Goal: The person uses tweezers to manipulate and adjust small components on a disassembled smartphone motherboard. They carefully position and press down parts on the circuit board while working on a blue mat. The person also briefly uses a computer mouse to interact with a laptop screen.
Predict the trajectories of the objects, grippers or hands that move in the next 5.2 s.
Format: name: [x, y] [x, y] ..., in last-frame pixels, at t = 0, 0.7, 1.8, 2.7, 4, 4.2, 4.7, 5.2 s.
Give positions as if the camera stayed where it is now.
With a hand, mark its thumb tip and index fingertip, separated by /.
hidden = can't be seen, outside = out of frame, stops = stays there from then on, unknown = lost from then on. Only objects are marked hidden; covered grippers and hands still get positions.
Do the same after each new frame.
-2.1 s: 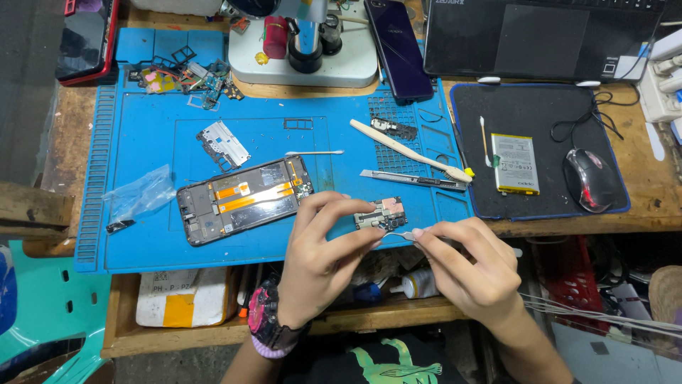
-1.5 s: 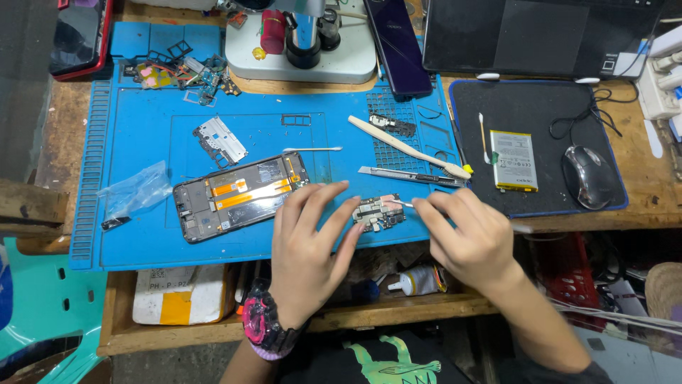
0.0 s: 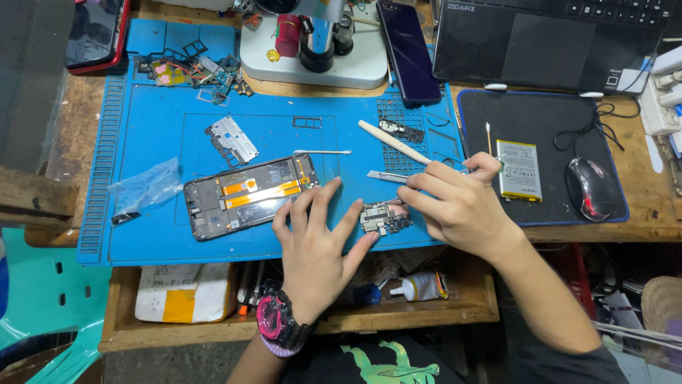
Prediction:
right hand: [417, 201]/[405, 196] [412, 203]/[403, 197] [413, 198]/[401, 191] [410, 199]/[400, 193] [408, 205]/[392, 199] [407, 206]/[389, 197] [395, 203]/[391, 195] [402, 203]/[394, 197]

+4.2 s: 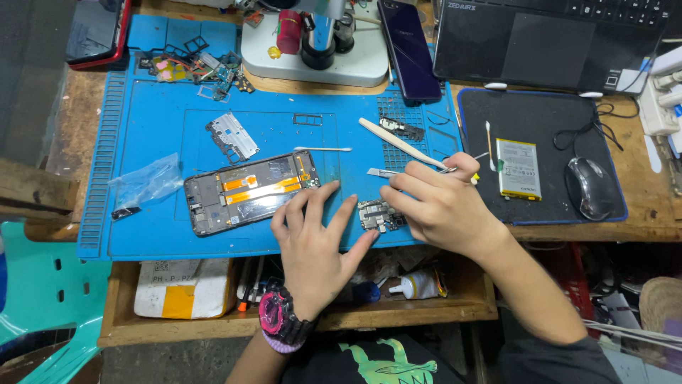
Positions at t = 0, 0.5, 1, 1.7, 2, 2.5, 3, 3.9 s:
metal tweezers: [441, 174] [442, 171] [445, 174] [446, 175] [448, 180] [442, 182] [435, 186] [456, 185]
left hand: [372, 235]/[352, 201] [372, 234]/[352, 201] [372, 234]/[355, 202] [372, 234]/[355, 202] [372, 234]/[355, 202] [371, 234]/[355, 202] [372, 235]/[356, 203] [368, 237]/[362, 219]
right hand: [406, 202]/[389, 193] [394, 199]/[390, 191] [402, 199]/[393, 193] [405, 203]/[396, 198] [409, 213]/[395, 205] [409, 216]/[388, 211] [401, 219]/[389, 215] [416, 220]/[396, 209]

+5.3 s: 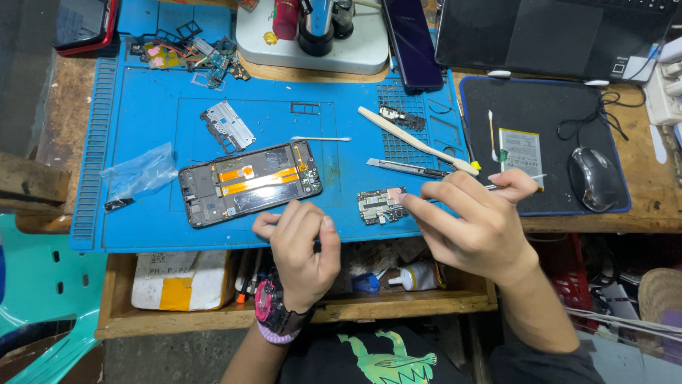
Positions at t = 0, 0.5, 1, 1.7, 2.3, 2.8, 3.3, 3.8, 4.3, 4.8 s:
metal tweezers: [477, 191] [471, 198] [459, 205] [448, 216] [448, 194] [444, 193] [445, 195] [440, 199] [447, 196] [450, 205]
left hand: [331, 219]/[328, 234] [354, 228]/[350, 219] [360, 228]/[355, 219] [360, 227]/[354, 220] [363, 228]/[352, 208] [363, 227]/[354, 207] [363, 228]/[355, 207] [363, 228]/[355, 206] [360, 229]/[357, 207] [356, 226]/[358, 217]
right hand: [418, 209]/[403, 199] [412, 217]/[401, 210] [407, 219]/[395, 209] [396, 221]/[390, 214] [411, 204]/[397, 201] [402, 209]/[392, 203] [401, 211]/[392, 205] [394, 215]/[387, 208] [407, 213]/[393, 207] [403, 219]/[393, 209]

